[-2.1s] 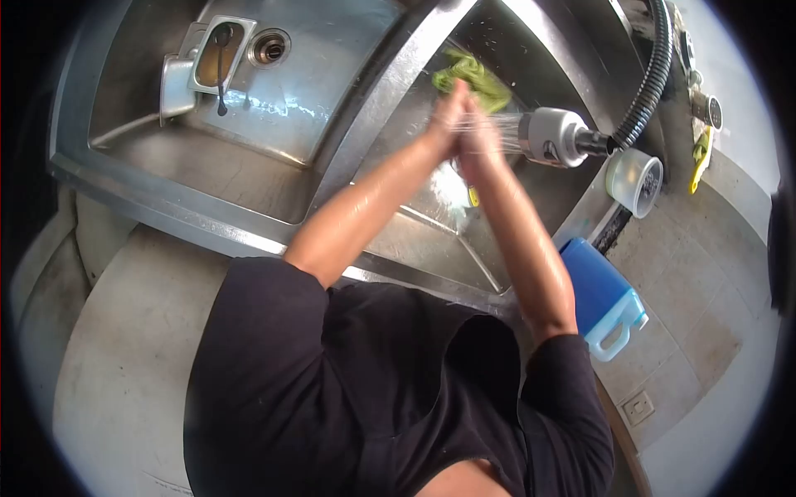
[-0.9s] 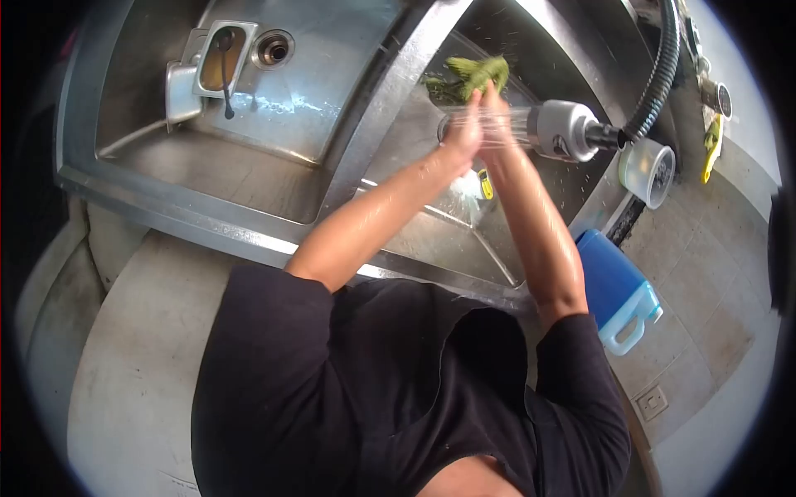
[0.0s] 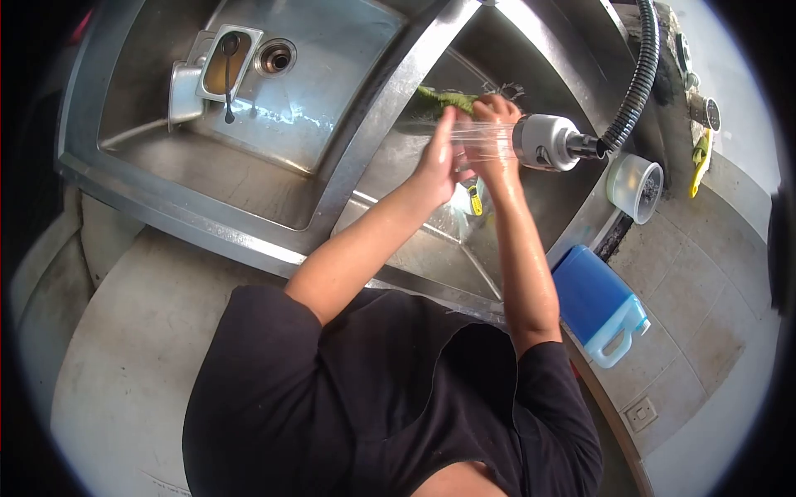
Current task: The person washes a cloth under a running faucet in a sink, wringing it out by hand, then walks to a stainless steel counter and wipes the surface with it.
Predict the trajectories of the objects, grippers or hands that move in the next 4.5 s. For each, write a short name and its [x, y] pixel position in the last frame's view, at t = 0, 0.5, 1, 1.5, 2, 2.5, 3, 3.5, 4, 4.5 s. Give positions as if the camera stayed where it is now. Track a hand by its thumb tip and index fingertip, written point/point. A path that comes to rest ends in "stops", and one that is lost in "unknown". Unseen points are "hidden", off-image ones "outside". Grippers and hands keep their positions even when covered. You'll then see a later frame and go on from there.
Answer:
green cloth: [448, 103] [455, 151] [458, 124] [462, 100] [476, 143] [495, 150] [507, 145] [481, 138] [516, 161] [457, 120]
left hand: [452, 110]/[470, 127] [462, 106]/[462, 114] [459, 94]/[496, 119] [478, 107]/[477, 111] [467, 106]/[477, 112] [488, 123]/[492, 128] [521, 173]/[522, 152] [501, 152]/[493, 133] [531, 186]/[531, 154] [481, 132]/[473, 123]
right hand: [468, 109]/[471, 104] [457, 197]/[463, 211] [463, 104]/[503, 90] [445, 138]/[455, 134] [465, 159]/[470, 142] [519, 145]/[500, 130] [481, 164]/[469, 153] [467, 151]/[475, 147] [492, 172]/[489, 158] [444, 142]/[445, 140]

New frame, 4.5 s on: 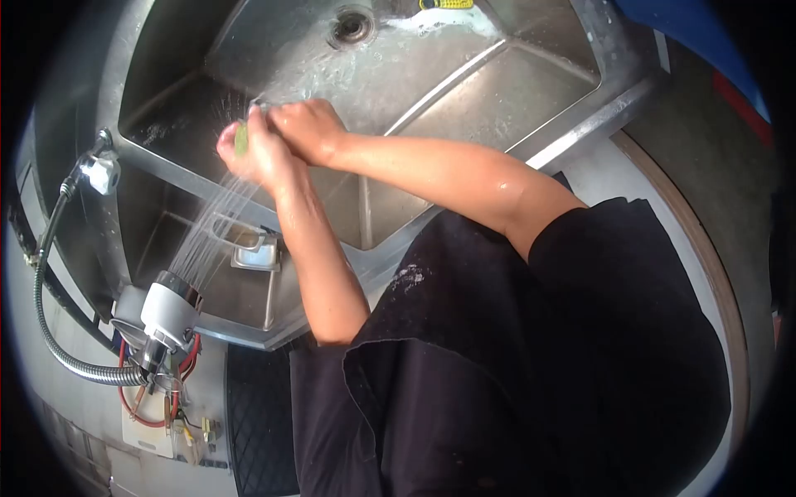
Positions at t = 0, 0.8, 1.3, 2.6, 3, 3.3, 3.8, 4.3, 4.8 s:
green cloth: [243, 138] [189, 195] [202, 180] [220, 200] [200, 169] [199, 178] [224, 201] [211, 162] [221, 209]
left hand: [254, 100]/[243, 116] [214, 168]/[190, 139] [199, 151]/[198, 148] [192, 211]/[205, 122] [226, 144]/[204, 146] [191, 148]/[184, 156] [216, 202]/[218, 124] [206, 130]/[197, 146] [188, 216]/[190, 121]
right hand: [278, 133]/[280, 124] [224, 217]/[220, 204] [223, 166]/[210, 135] [217, 223]/[211, 217] [229, 197]/[227, 185] [225, 169]/[212, 142] [238, 237]/[221, 219] [242, 144]/[236, 120] [216, 226]/[219, 232]

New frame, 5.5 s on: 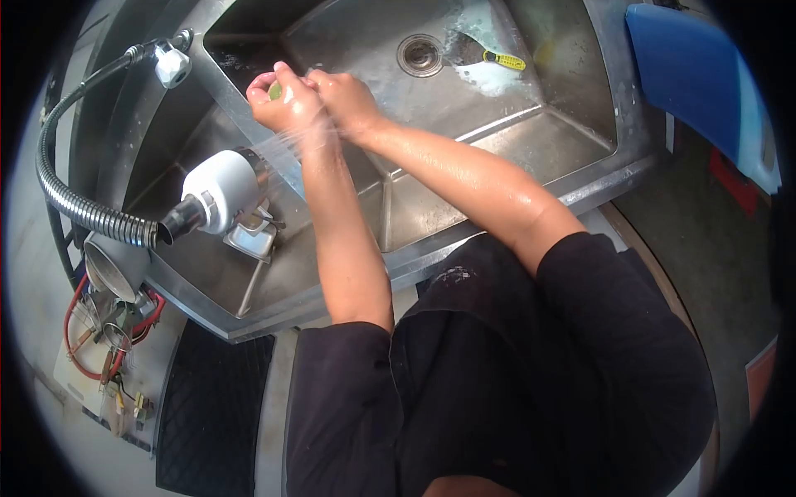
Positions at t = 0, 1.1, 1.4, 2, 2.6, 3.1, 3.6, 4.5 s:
green cloth: [275, 92] [296, 146] [261, 143] [323, 106] [457, 162] [541, 149] [267, 240] [182, 231]
white faucet spray head on flexible hose: [221, 189] [221, 189] [221, 189] [221, 189] [221, 189] [221, 189] [215, 188] [139, 165]
left hand: [288, 60]/[282, 71] [279, 133]/[298, 74] [272, 170]/[282, 86] [370, 84]/[356, 82] [473, 149]/[441, 126] [155, 60]/[168, 51] [142, 94]/[168, 61] [155, 63]/[166, 47]
right hand: [307, 98]/[315, 91] [303, 168]/[288, 152] [290, 202]/[279, 197] [336, 145]/[335, 128] [458, 173]/[458, 133] [518, 169]/[538, 139] [260, 263]/[207, 182] [171, 208]/[121, 197]

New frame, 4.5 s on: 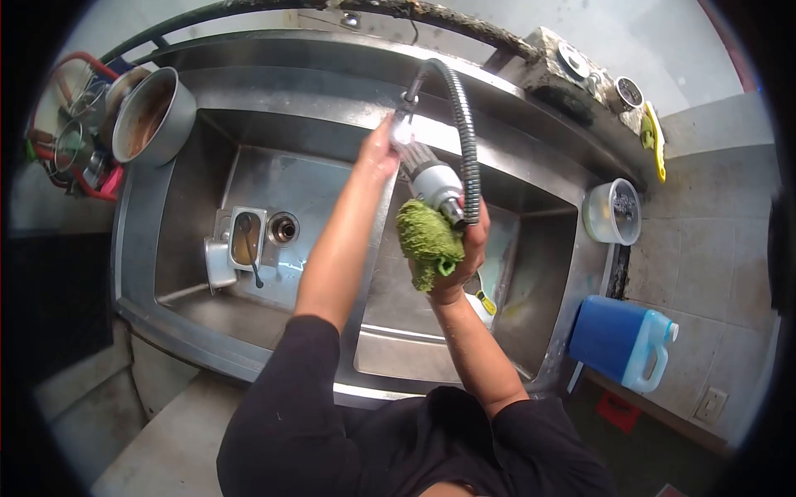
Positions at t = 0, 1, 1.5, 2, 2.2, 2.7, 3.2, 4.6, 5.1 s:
green cloth: [429, 241] [427, 251] [430, 251] [430, 249] [431, 250] [446, 288] [509, 380] [85, 393] [69, 403]
white faucet spray head on flexible hose: [437, 186] [435, 198] [435, 198] [434, 195] [436, 199] [441, 245] [448, 267] hidden hidden
chrome faucet knob: [400, 132] [400, 132] [400, 132] [402, 129] [403, 133] [403, 131] [402, 216] hidden hidden
left hand: [391, 113]/[404, 117] [407, 118]/[413, 123] [391, 110]/[414, 125] [407, 123]/[398, 120] [404, 119]/[406, 126] [415, 146]/[405, 144] [237, 363]/[220, 339] [87, 415]/[92, 414] [87, 433]/[86, 430]
right hand: [413, 219]/[466, 202] [417, 229]/[462, 207] [413, 226]/[461, 204] [413, 226]/[462, 202] [413, 227]/[462, 203] [429, 278]/[474, 251] [485, 388]/[508, 365] [79, 372]/[80, 366] [52, 374]/[54, 375]

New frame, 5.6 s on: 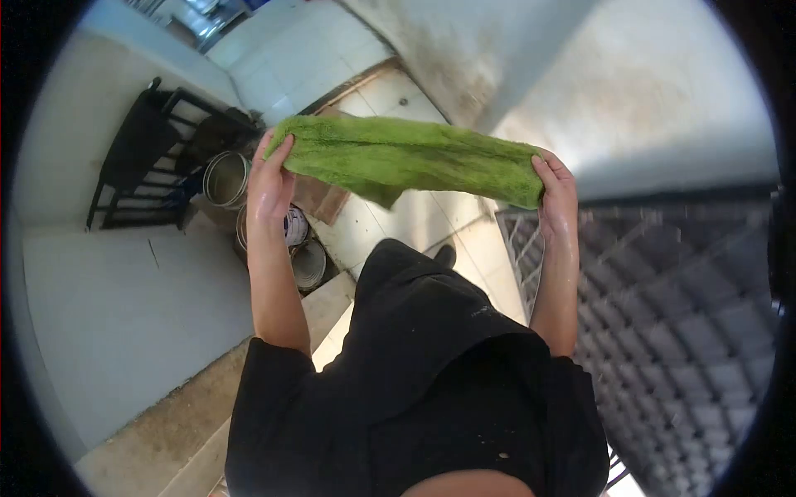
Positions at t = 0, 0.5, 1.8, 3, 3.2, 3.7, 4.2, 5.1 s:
green cloth: [408, 159] [296, 35] outside [146, 15] stops
left hand: [286, 134]/[287, 120] [300, 26]/[305, 23] outside [167, 38]/[168, 41] [139, 52]/[141, 54] [151, 64]/[153, 64] [135, 58]/[136, 59] [141, 54]/[143, 56]
right hand: [536, 155]/[530, 145] [350, 50]/[353, 47] outside [145, 18]/[142, 20] [139, 21]/[139, 18] [138, 19]/[142, 13] [145, 17]/[148, 11] [140, 20]/[141, 18]

